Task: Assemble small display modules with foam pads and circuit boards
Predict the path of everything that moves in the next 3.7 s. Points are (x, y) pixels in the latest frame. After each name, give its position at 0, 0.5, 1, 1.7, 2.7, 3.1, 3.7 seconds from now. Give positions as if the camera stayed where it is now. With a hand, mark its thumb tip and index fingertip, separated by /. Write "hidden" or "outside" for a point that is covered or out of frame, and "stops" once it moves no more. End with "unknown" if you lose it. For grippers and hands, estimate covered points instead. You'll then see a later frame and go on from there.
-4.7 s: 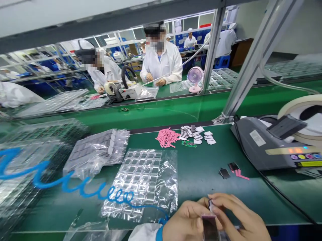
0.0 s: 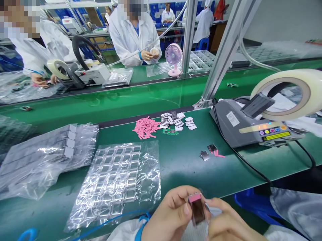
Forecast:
clear plastic display frame: (197, 209) (196, 207) (197, 206) (195, 204) (191, 202) (189, 204) (194, 206)
white backlight pad: hidden hidden (211, 239) (210, 237) (197, 202) (195, 204) (200, 205)
left hand: (194, 207)/(205, 205) (195, 205)/(203, 201) (192, 201)/(203, 199) (189, 197)/(201, 194) (189, 195)/(201, 197) (189, 192)/(201, 198) (193, 200)/(207, 203)

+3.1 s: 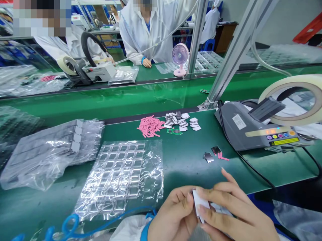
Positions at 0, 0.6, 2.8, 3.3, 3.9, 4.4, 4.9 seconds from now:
dark LCD glass panel: hidden hidden hidden (243, 206) (218, 185) (219, 188) (220, 189)
clear plastic display frame: (195, 204) (201, 206) hidden (243, 207) (218, 186) (219, 189) (220, 190)
clear protective film: hidden hidden hidden hidden (238, 196) (247, 189) (247, 192)
left hand: (196, 192)/(208, 199) (201, 200)/(215, 205) unknown
right hand: (205, 217)/(198, 214) (211, 216)/(203, 209) (286, 152)/(270, 148) (287, 177)/(275, 169) (241, 192)/(242, 200) (244, 180)/(246, 191) (247, 187)/(246, 197)

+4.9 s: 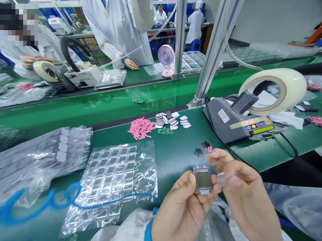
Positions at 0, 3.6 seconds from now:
green circuit board: (166, 131) (175, 214)
left hand: (196, 173)/(202, 177) (198, 228)/(186, 203)
right hand: (224, 174)/(225, 183) (189, 217)/(185, 217)

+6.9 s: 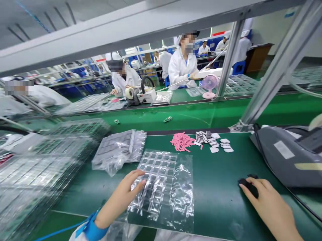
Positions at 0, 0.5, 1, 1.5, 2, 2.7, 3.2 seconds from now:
dark LCD glass panel: (248, 187) (257, 190) (256, 188) (255, 185) (255, 185) (256, 185) (290, 201)
clear plastic display frame: hidden hidden hidden hidden (213, 204) (252, 187) (319, 192)
left hand: (145, 179)/(147, 174) (156, 187)/(160, 180) (166, 201)/(170, 207) (161, 193)/(158, 200) (221, 219)/(221, 196) (266, 195)/(252, 185) outside
right hand: (242, 185)/(246, 183) (252, 193)/(257, 190) (233, 193)/(232, 182) (183, 226)/(182, 221) (225, 215)/(217, 209) (254, 182)/(255, 179) (286, 203)/(282, 187)

